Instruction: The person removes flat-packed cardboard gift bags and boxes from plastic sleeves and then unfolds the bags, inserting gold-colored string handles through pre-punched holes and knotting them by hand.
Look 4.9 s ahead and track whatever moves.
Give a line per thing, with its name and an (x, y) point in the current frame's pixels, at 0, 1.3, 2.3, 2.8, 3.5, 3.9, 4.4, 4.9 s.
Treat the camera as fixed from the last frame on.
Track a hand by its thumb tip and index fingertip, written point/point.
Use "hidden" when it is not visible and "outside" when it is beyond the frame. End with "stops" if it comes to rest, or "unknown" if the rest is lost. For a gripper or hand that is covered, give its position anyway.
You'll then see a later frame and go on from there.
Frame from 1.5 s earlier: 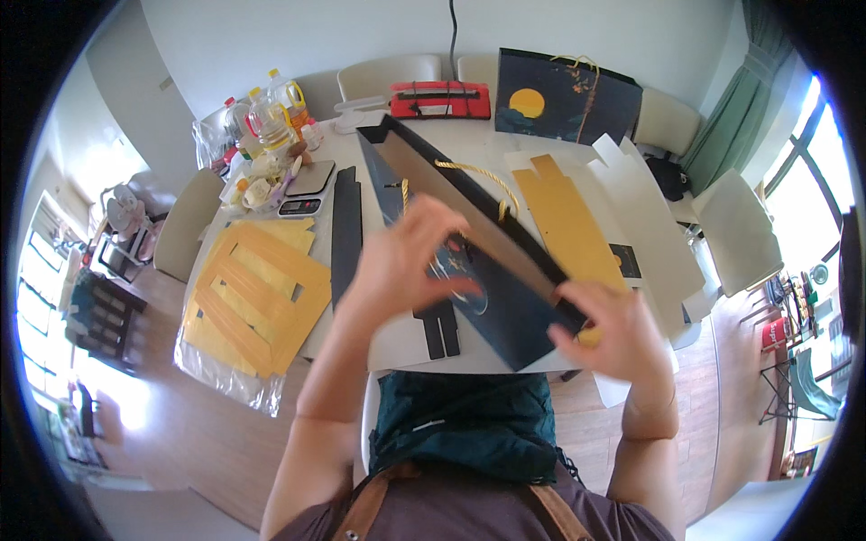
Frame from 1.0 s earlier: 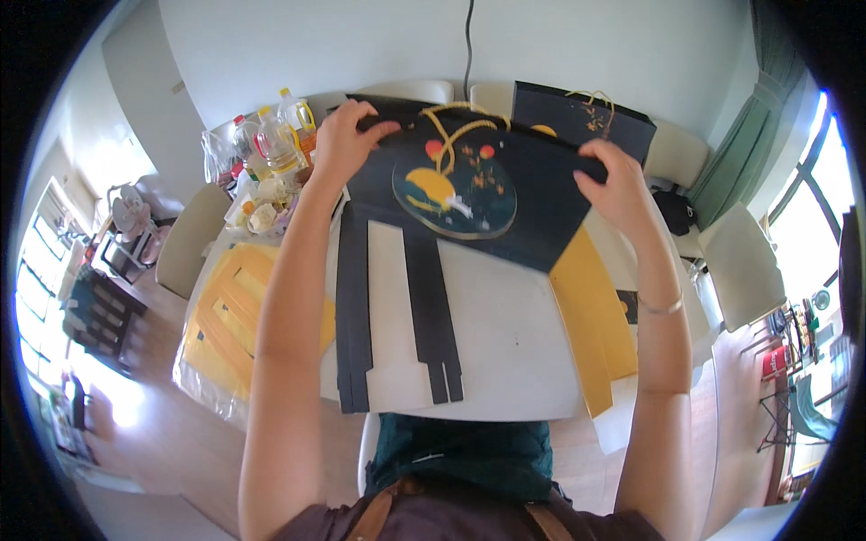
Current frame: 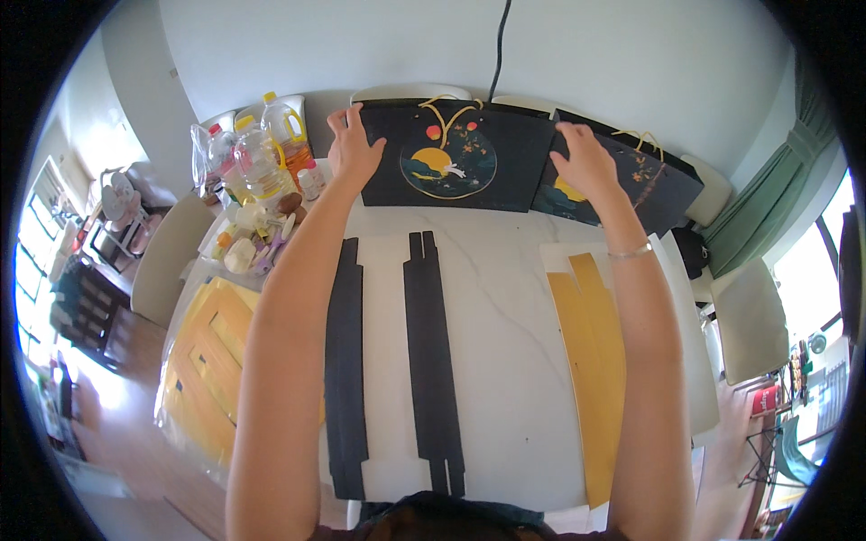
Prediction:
long gold cardboard strips: (591, 372) (563, 438) (503, 483) (521, 473) (533, 440) (540, 458) (383, 359) (397, 364)
large white and gold cardboard sheet: (687, 345) (687, 345) (687, 345) (687, 345) (687, 345) (546, 423) (429, 392) (423, 417)
stack of flat black and white small boxes: (639, 432) (639, 432) (639, 432) (546, 400) (576, 395) (624, 399) (546, 418) (481, 494)
left hand: (381, 139)/(359, 110) (452, 449)/(439, 396) (499, 474)/(469, 411) (496, 475)/(513, 426) (499, 410)/(503, 393) (506, 425)/(511, 399) (350, 381)/(346, 360) (377, 370)/(348, 356)
right hand: (556, 153)/(560, 128) (564, 456)/(579, 399) (540, 398)/(535, 398) (540, 367)/(562, 357) (568, 351)/(563, 347) (617, 351)/(621, 331) (572, 358)/(562, 356) (515, 372)/(495, 370)

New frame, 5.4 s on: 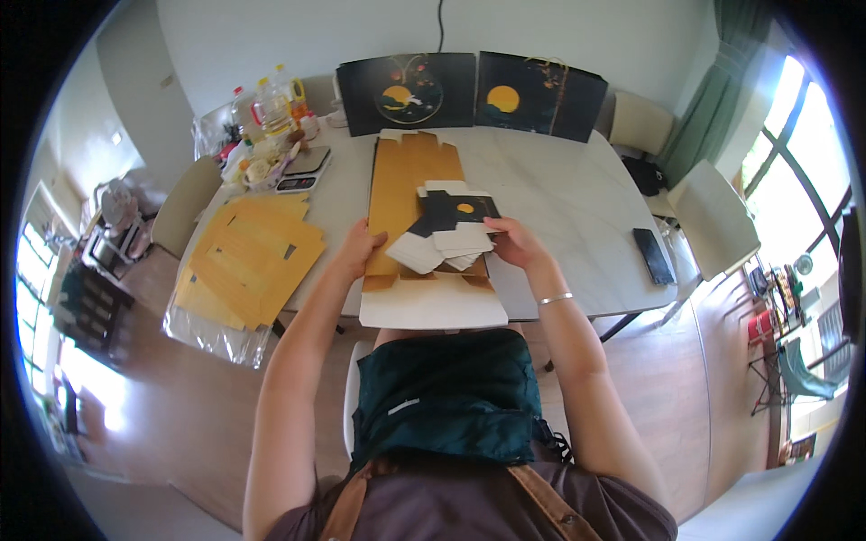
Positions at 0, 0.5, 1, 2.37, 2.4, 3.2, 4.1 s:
long gold cardboard strips: (403, 203) (549, 197) (581, 204) (583, 217) stops
large white and gold cardboard sheet: (436, 281) (586, 272) (621, 273) (615, 234) stops
stack of flat black and white small boxes: (451, 223) (584, 214) (615, 210) (396, 207) (370, 201) stops
small black box with yellow moon: hidden hidden hidden (405, 192) (404, 189) (446, 189) (458, 195)
left hand: (390, 234)/(390, 219) (539, 241)/(529, 227) (581, 247)/(564, 226) (377, 203)/(382, 204) (375, 203)/(380, 204) (430, 195)/(432, 189) (461, 200)/(434, 183)
right hand: (486, 219)/(477, 222) (610, 222)/(608, 219) (642, 213)/(640, 217) (440, 180)/(439, 185) (443, 176)/(442, 181) (470, 198)/(468, 183) (487, 176)/(481, 179)

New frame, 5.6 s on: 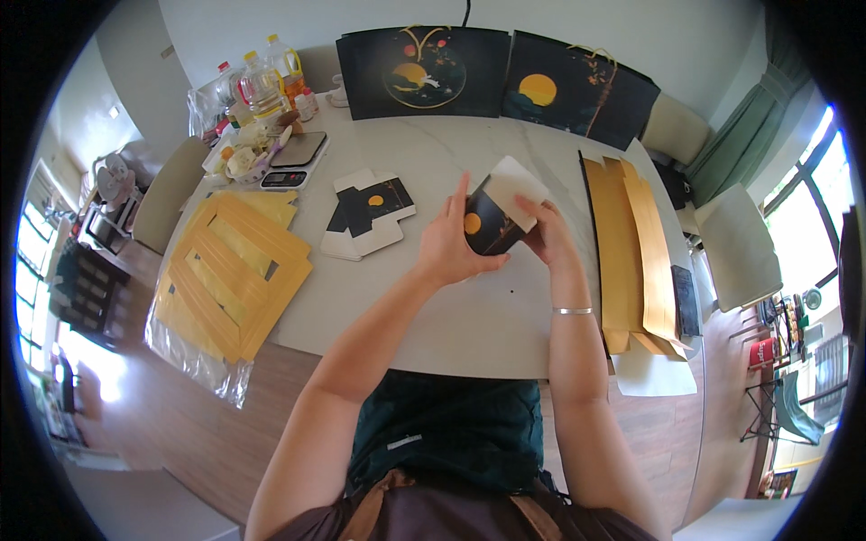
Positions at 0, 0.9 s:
left hand: (503, 259)/(460, 175) (462, 203)/(466, 210)

